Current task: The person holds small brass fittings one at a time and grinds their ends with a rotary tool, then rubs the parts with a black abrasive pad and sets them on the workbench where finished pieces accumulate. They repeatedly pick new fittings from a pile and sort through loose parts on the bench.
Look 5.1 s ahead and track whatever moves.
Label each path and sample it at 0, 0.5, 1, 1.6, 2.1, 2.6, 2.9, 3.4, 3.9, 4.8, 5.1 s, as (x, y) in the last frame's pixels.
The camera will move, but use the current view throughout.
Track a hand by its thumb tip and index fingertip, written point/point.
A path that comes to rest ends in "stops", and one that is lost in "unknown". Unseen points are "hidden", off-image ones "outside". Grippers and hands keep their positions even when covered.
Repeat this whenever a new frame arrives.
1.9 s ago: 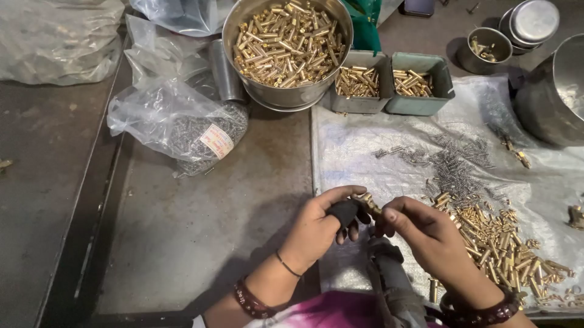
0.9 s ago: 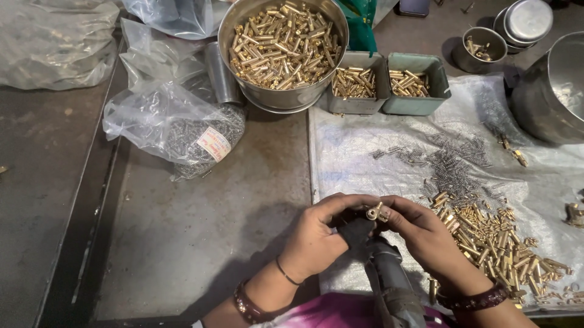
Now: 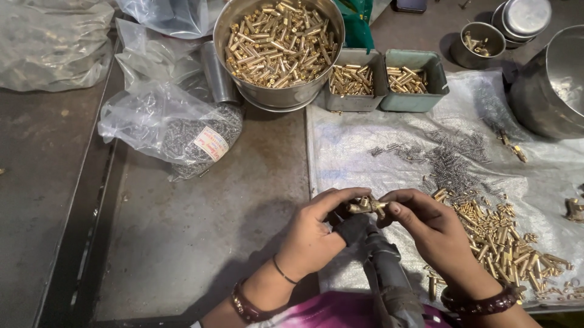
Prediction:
left hand: (363, 223)/(367, 192) (360, 220)/(367, 189) (353, 229)/(364, 201) (359, 215)/(369, 196) (364, 218)/(368, 183) (359, 219)/(365, 188) (353, 219)/(358, 197) (353, 216)/(361, 197) (360, 218)/(365, 192) (353, 219)/(359, 199) (353, 218)/(357, 209)
right hand: (395, 208)/(382, 202) (394, 211)/(383, 222) (390, 223)/(379, 225) (381, 218)/(377, 213) (388, 210)/(377, 224) (389, 218)/(378, 233) (384, 222)/(374, 221) (377, 217)/(376, 215) (385, 212)/(377, 229) (386, 216)/(376, 216) (380, 219)/(373, 214)

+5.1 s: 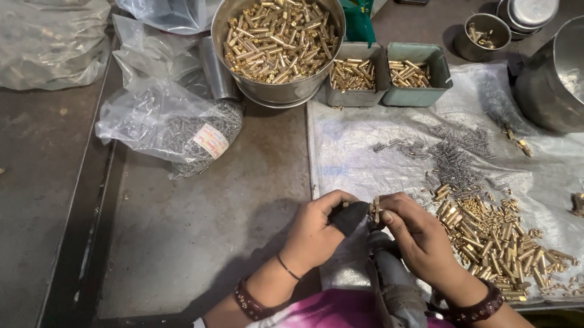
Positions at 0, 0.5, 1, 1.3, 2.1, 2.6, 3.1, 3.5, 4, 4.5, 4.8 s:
brass valve fitting: (369, 209) (347, 206) (332, 191) (330, 193) hidden hidden (345, 225) (349, 231) (349, 235) (346, 234) (335, 224)
grey rotary power tool: (394, 278) (394, 278) (396, 283) (458, 255) (472, 268) (471, 273) (496, 265) (493, 260) (492, 283) (490, 292) (492, 286)
left hand: (356, 215)/(360, 206) (341, 200)/(360, 194) (332, 195)/(341, 190) (337, 199)/(347, 199) (447, 302)/(452, 227) (459, 309)/(465, 243) (352, 194)/(379, 215) (359, 206)/(389, 218) (365, 209)/(397, 226) (362, 209)/(393, 222) (343, 189)/(375, 210)
right hand: (384, 217)/(376, 212) (398, 221)/(394, 207) (382, 291)/(361, 237) (395, 266)/(403, 226) unknown

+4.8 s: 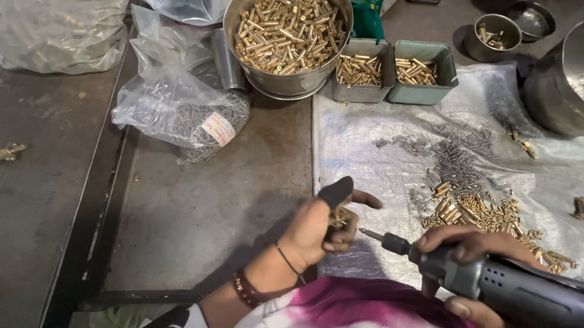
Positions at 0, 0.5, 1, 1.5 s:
brass valve fitting: (338, 219) (387, 214) (430, 210) (474, 205)
grey rotary power tool: (493, 283) (409, 218) (397, 211) (385, 248)
left hand: (348, 184)/(378, 207) (349, 212)/(331, 187) (383, 205)/(378, 184) (380, 260)/(396, 223)
right hand: (439, 299)/(451, 254) (396, 225)/(392, 227) (381, 257)/(385, 214) (478, 210)/(468, 193)

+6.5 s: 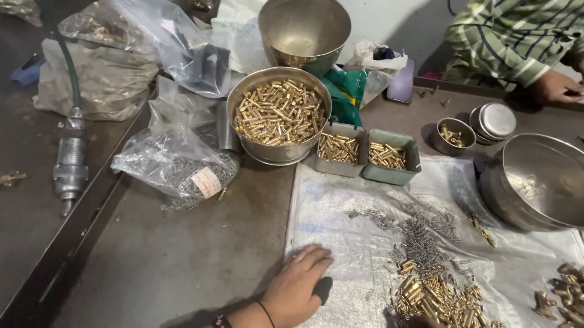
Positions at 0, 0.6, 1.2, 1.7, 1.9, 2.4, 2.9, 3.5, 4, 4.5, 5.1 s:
small steel cup of brass parts: (453, 138) (453, 138) (453, 130) (450, 136) (390, 201) (353, 241) (353, 237) (353, 237) (344, 233) stops
flanged brass fitting: hidden hidden hidden hidden hidden hidden (368, 254) (397, 211) (385, 208) (376, 250) hidden
flanged brass valve fitting: hidden hidden hidden hidden hidden hidden hidden (348, 244) (346, 239) (348, 239) (358, 237)
left hand: (317, 286)/(327, 259) (317, 288)/(328, 249) (319, 268)/(319, 263) (309, 275)/(318, 251) (310, 257)/(314, 222) (333, 255)/(338, 240) (332, 256)/(343, 242) (336, 258)/(341, 239) (345, 249)/(343, 236) (342, 251)/(346, 224) (346, 254)/(354, 223)
right hand: (430, 317)/(433, 301) (439, 228)/(446, 211) (450, 148)/(463, 146) (454, 170)/(468, 166) (410, 240)/(416, 223) (364, 262)/(371, 241) (368, 265)/(372, 246) (403, 221)/(409, 203) (398, 212)/(403, 202) (364, 252)/(364, 237) (378, 253)/(371, 233)

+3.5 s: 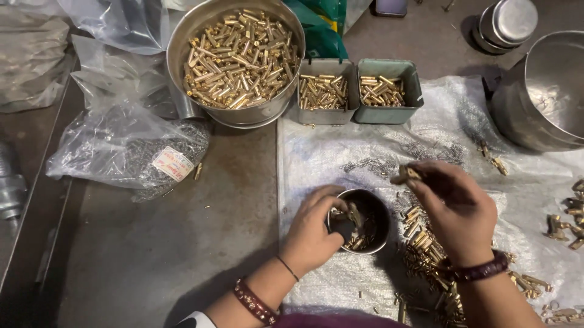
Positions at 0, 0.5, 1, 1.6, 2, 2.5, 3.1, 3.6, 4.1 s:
flanged brass fitting: (405, 175) (390, 171) (383, 219) hidden hidden hidden (409, 245) hidden hidden
flanged brass valve fitting: (351, 215) (348, 213) (351, 213) (362, 212) (364, 220) (363, 220) (363, 227) (346, 213) (332, 206)
left hand: (339, 231)/(343, 211) (348, 224)/(345, 209) (345, 231)/(348, 201) (350, 238)/(357, 202) (363, 246)/(362, 202) (359, 245)/(359, 200) (345, 244)/(358, 204) (336, 233)/(348, 205) (333, 227)/(341, 203)
right hand: (413, 186)/(419, 164) (405, 174)/(411, 162) (370, 224)/(368, 205) (386, 223)/(376, 202) (377, 228)/(361, 216) (381, 226)/(369, 208) (370, 241)/(368, 218) (383, 196)/(367, 189) (391, 229)/(387, 200)

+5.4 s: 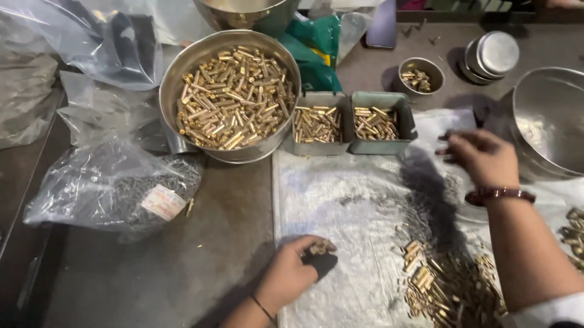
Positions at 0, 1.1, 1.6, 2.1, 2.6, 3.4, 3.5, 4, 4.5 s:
flanged brass valve fitting: (320, 248) (393, 279) (368, 297) (345, 287) (358, 313) (363, 325) outside outside outside
small brass pin: hidden hidden hidden hidden (368, 306) outside outside outside outside
left hand: (332, 261)/(335, 252) (387, 297)/(402, 276) (375, 308)/(390, 300) (328, 260)/(366, 286) outside/(369, 310) outside outside outside outside
right hand: (452, 142)/(450, 135) (424, 280)/(420, 264) (495, 296)/(501, 283) (493, 293)/(506, 285) (385, 306)/(379, 292) outside/(380, 325) outside/(381, 322) outside outside/(379, 327)

